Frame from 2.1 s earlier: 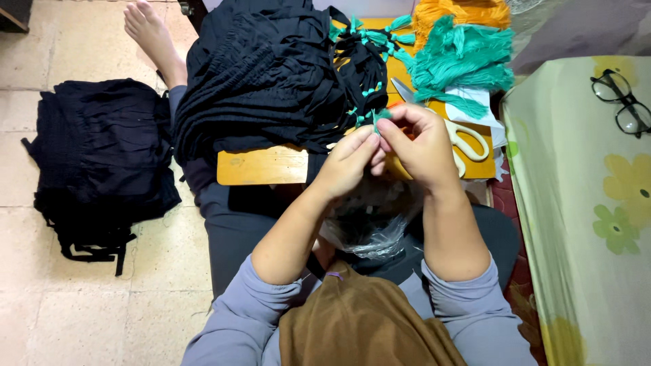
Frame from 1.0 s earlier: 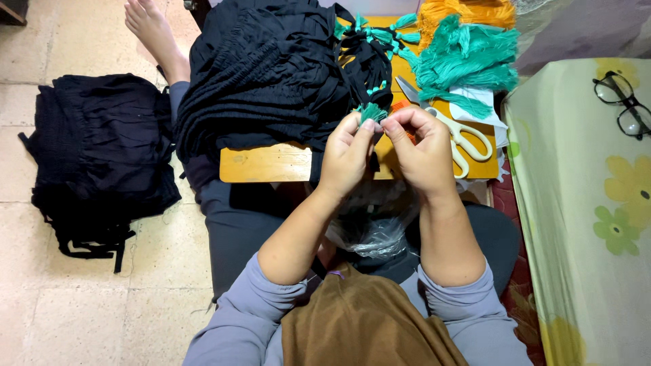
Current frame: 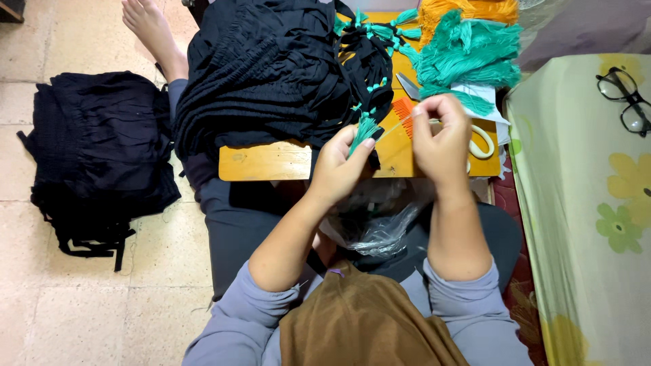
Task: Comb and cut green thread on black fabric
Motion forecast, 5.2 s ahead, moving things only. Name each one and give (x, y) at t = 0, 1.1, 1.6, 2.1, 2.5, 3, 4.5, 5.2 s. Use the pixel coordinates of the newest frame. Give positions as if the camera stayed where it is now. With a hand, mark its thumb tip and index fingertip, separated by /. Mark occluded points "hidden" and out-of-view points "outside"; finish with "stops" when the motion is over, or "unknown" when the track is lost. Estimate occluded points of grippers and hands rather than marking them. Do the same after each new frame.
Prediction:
green thread tassel: (363, 131) (367, 126) (366, 122) (353, 116) (354, 122) (352, 122) (340, 122) (340, 126)
left hand: (371, 136)/(372, 146) (368, 135)/(378, 142) (364, 132)/(375, 143) (353, 125)/(367, 133) (365, 126)/(367, 131) (366, 127)/(368, 130) (351, 121)/(357, 123) (351, 126)/(355, 129)
right hand: (419, 107)/(417, 114) (379, 129)/(378, 134) (375, 128)/(376, 132) (379, 125)/(380, 131) (378, 129)/(379, 135) (377, 126)/(376, 129) (382, 133)/(382, 137) (409, 115)/(407, 113)

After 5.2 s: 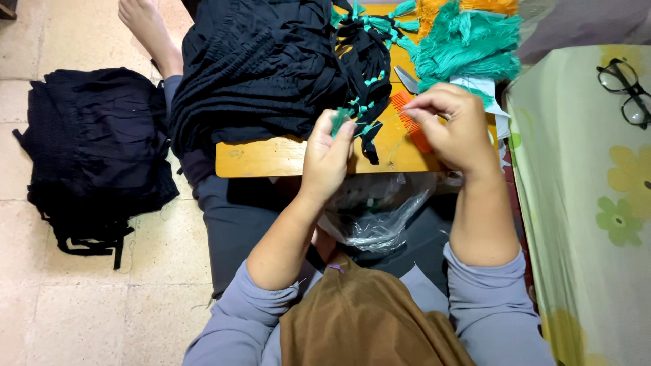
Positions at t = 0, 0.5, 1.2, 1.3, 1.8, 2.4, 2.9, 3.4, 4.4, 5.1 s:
green thread tassel: (339, 122) (365, 130) (371, 139) (371, 135) (365, 127) (367, 128) (364, 116) stops
left hand: (349, 122)/(354, 125) (330, 108)/(372, 106) (378, 148)/(375, 157) (370, 143)/(377, 164) (368, 137)/(378, 151) (370, 127)/(375, 141) (352, 123)/(356, 141) (360, 121)/(370, 141) (361, 114)/(383, 102) (359, 123)/(363, 138)
right hand: (408, 111)/(406, 108) (408, 137)/(390, 95) (376, 112)/(366, 109) (375, 104)/(372, 110) (371, 109)/(361, 108) (382, 95)/(368, 98) (384, 129)/(366, 102) (369, 113)/(365, 109) (361, 110)/(356, 100) (381, 123)/(366, 113)

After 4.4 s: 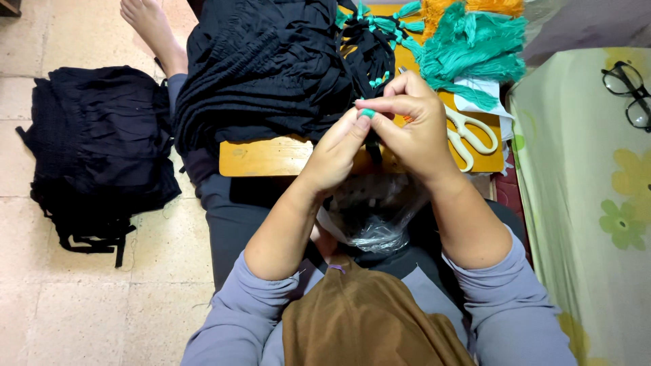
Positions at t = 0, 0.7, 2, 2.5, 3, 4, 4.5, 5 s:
green thread tassel: (366, 114) (366, 118) (395, 103) (378, 108) (371, 112) (374, 124) (376, 121) (372, 129)
left hand: (364, 114)/(386, 103) (362, 123)/(365, 138) (375, 127)/(372, 126) (361, 120)/(363, 114) (375, 121)/(370, 116) (373, 125)/(372, 124) (381, 135)/(378, 123) (373, 132)/(377, 127)
right hand: (364, 111)/(359, 100) (384, 123)/(369, 113) (418, 84)/(416, 86) (391, 94)/(390, 94) (380, 110)/(378, 112) (381, 128)/(384, 121) (385, 121)/(388, 114) (383, 130)/(377, 127)

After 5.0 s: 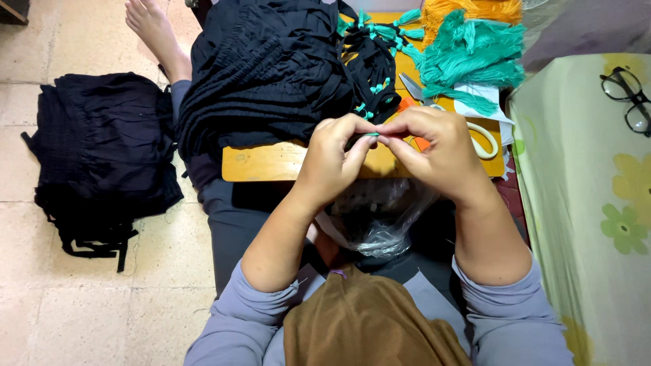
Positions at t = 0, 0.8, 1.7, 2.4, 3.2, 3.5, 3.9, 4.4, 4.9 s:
green thread tassel: (373, 134) (376, 127) (348, 138) (365, 119) (378, 131) (371, 132) (378, 137) (378, 127) (369, 121)
left hand: (374, 137)/(378, 132) (373, 134)/(371, 144) (365, 133)/(370, 140) (369, 116)/(372, 122) (377, 131)/(374, 140) (372, 131)/(379, 137) (374, 137)/(380, 145) (372, 127)/(376, 126) (360, 121)/(365, 127)
right hand: (384, 135)/(378, 132) (381, 138)/(378, 128) (408, 137)/(417, 141) (404, 98)/(403, 99) (425, 61)/(423, 61) (387, 123)/(388, 126) (376, 119)/(378, 123) (381, 129)/(370, 122) (366, 135)/(367, 126)

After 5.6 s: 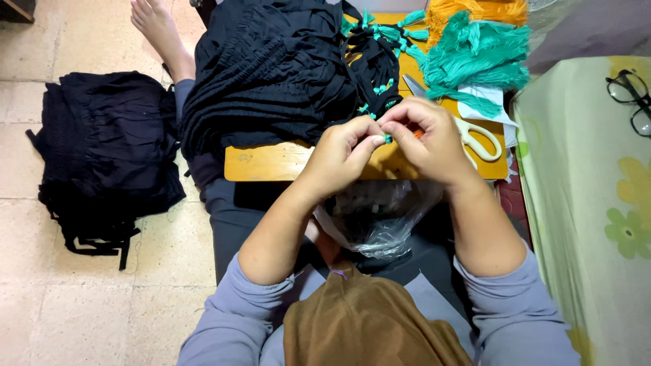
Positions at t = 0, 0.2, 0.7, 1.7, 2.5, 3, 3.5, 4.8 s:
green thread tassel: (384, 137) (380, 131) (369, 129) (374, 123) (369, 120) (366, 126) (361, 129) (353, 134)
left hand: (380, 137)/(382, 143) (375, 129)/(375, 139) (373, 124)/(377, 130) (368, 121)/(372, 131) (372, 125)/(366, 126) (361, 124)/(360, 123) (357, 121)/(356, 130) (349, 140)/(345, 128)
right hand: (381, 122)/(381, 125) (380, 134)/(374, 132) (383, 139)/(376, 146) (386, 128)/(378, 129) (379, 118)/(377, 119) (376, 120)/(372, 120) (369, 126)/(368, 126) (366, 134)/(362, 132)

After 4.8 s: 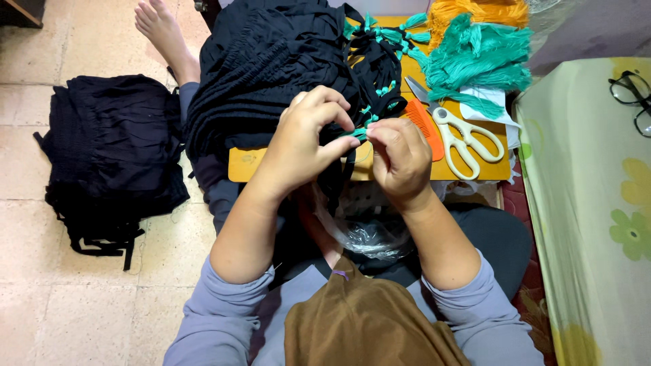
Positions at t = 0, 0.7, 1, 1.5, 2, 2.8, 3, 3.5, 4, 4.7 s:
green thread tassel: (358, 134) (353, 135) (359, 135) (363, 134) (359, 131) (360, 136) (361, 138) (365, 145) (356, 144) (356, 145)
left hand: (354, 141)/(350, 129) (344, 106)/(348, 116) (351, 139)/(347, 134) (362, 128)/(363, 140) (369, 122)/(372, 119) (367, 135)/(369, 137) (368, 135)/(367, 137) (369, 138)/(367, 141) (365, 140)/(364, 146) (364, 140)/(363, 148)
right hand: (371, 134)/(366, 132) (369, 134)/(365, 133) (367, 135)/(364, 134) (365, 137)/(366, 133) (380, 125)/(379, 127) (374, 133)/(372, 125) (374, 134)/(374, 135) (375, 140)/(377, 142) (365, 141)/(367, 138) (391, 130)/(381, 128)

